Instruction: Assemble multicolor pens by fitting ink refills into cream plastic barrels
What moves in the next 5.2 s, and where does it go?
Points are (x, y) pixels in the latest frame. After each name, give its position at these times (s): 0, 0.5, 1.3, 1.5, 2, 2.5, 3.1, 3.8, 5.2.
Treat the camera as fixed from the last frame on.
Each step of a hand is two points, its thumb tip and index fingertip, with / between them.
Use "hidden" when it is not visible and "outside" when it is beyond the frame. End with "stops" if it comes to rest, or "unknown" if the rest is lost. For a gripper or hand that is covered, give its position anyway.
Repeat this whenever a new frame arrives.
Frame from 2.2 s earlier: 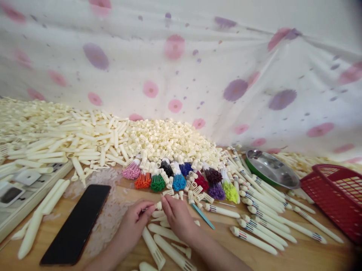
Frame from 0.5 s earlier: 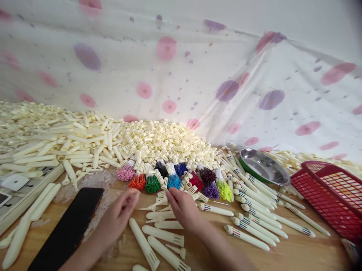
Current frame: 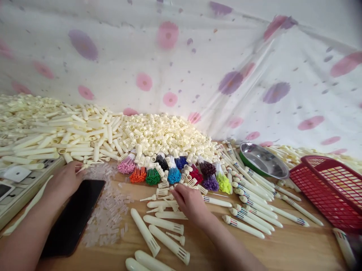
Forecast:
cream pen plunger: hidden (101, 171) (124, 184) (126, 185) (160, 169) (163, 168) (161, 176) (164, 181) (164, 181)
right hand: (173, 190)/(176, 198) (132, 197)/(132, 196) (128, 200)/(130, 196) (137, 193)/(137, 192) (171, 187)/(169, 169) (172, 187)/(171, 169) (175, 178)/(176, 178) (173, 175)/(177, 189) (172, 177)/(171, 190)

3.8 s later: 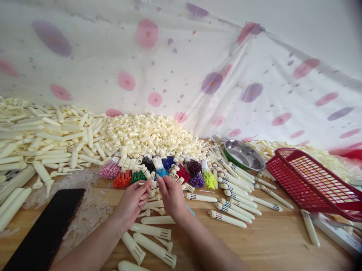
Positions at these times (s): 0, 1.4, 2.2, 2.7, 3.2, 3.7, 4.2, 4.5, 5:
cream pen plunger: (149, 184) (149, 184) (150, 185) (150, 187) (157, 191) hidden hidden hidden hidden
cream slotted pen barrel: (132, 245) (132, 245) (132, 245) (132, 245) (132, 245) (132, 245) (132, 245) (129, 241) (108, 259)
left hand: (153, 181)/(150, 188) (152, 178)/(148, 187) (153, 185)/(151, 189) (152, 183)/(147, 195) (141, 181)/(145, 180) (133, 192)/(136, 187) (75, 183)/(78, 176) (66, 184)/(70, 177) (69, 178)/(73, 172)
right hand: (159, 177)/(163, 191) (158, 179)/(157, 192) (158, 180)/(162, 191) (158, 181)/(162, 192) (164, 189)/(168, 199) (161, 196)/(167, 207) (149, 201)/(157, 212) (114, 217)/(121, 209) (116, 211)/(118, 204)

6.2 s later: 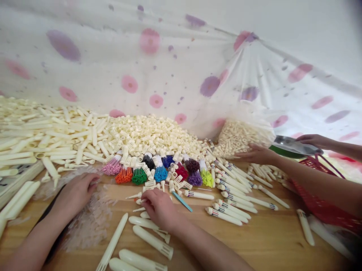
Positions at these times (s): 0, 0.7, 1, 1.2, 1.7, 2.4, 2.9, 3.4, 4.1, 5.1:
cream pen plunger: hidden hidden hidden hidden (71, 166) (144, 190) (145, 193) stops
left hand: (95, 182)/(98, 178) (96, 182)/(97, 176) (81, 174)/(82, 167) (73, 168)/(77, 163) (77, 167)/(77, 163) (146, 190)/(142, 190) (149, 193)/(143, 194) (149, 192)/(143, 193) (147, 193)/(142, 194) (146, 188)/(140, 204)
right hand: (144, 203)/(141, 202) (156, 195)/(156, 202) (155, 195)/(153, 196) (154, 194)/(151, 194) (150, 186)/(150, 189) (154, 189)/(150, 191) (153, 185)/(156, 200) (151, 190)/(152, 198) stops

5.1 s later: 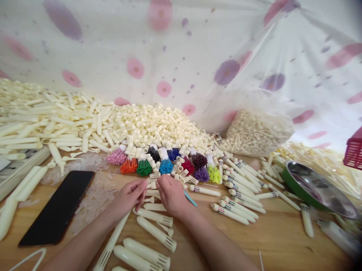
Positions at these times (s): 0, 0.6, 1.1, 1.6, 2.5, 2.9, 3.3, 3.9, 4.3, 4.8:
cream pen plunger: (150, 185) (157, 182) hidden hidden hidden hidden hidden hidden hidden hidden
cream slotted pen barrel: (156, 206) (156, 206) (156, 206) (156, 206) (163, 209) (123, 179) (107, 183) (111, 180) (131, 185) (139, 195)
pink ink refill: hidden hidden hidden hidden hidden hidden hidden (112, 158) (161, 163) (152, 188)
left hand: (150, 181)/(144, 196) (152, 190)/(156, 184) unknown
right hand: (157, 183)/(157, 190) (166, 179)/(169, 187) (172, 180)/(178, 192) (173, 208)/(172, 198) (175, 213)/(173, 206) (138, 165)/(138, 164) (118, 158)/(120, 153) (113, 168)/(110, 169) (174, 155)/(174, 153) (163, 189)/(155, 184)

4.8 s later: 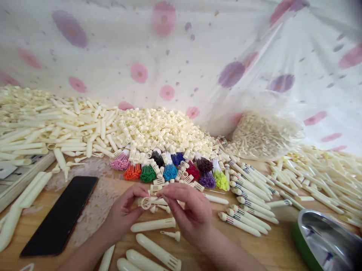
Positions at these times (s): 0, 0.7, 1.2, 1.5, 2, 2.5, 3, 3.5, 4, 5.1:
cream slotted pen barrel: (143, 203) (142, 199) (141, 199) (139, 199) (142, 207) (145, 204) (144, 204) (145, 205) (119, 189) (127, 193)
pink ink refill: (157, 199) (154, 193) (155, 189) (151, 189) (152, 192) (153, 191) (152, 192) (155, 198) hidden hidden
left hand: (147, 205)/(146, 199) (149, 203)/(149, 195) (148, 203)/(149, 191) (148, 201)/(150, 189) (152, 205)/(159, 199) (154, 208)/(161, 192) (152, 206)/(158, 190) (152, 207)/(158, 191) (127, 178)/(127, 173) (136, 181)/(136, 179)
right hand: (168, 198)/(161, 195) (164, 198)/(157, 195) (161, 188)/(159, 189) (152, 188)/(154, 191) (154, 191)/(157, 195) (154, 188)/(159, 195) (155, 190)/(157, 198) (158, 202)/(156, 201) (145, 177)/(141, 176) (158, 173)/(156, 172)

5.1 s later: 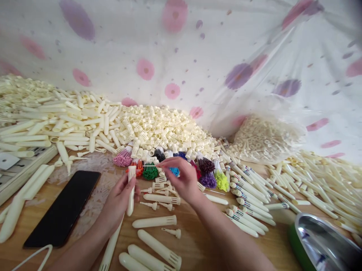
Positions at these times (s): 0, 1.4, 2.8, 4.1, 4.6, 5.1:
cream slotted pen barrel: (131, 190) (148, 194) (146, 195) (148, 202) (145, 195) (134, 184)
orange ink refill: (149, 166) (174, 179) (161, 183) (162, 195) (158, 188) hidden
left hand: (140, 178)/(139, 176) (150, 196)/(153, 185) (149, 196)/(153, 186) (153, 203)/(156, 197) (147, 195)/(150, 189) (140, 179)/(139, 176)
right hand: (163, 171)/(161, 170) (187, 173)/(190, 172) (164, 185)/(163, 186) (164, 201)/(164, 201) (165, 192)/(160, 189) (162, 173)/(158, 172)

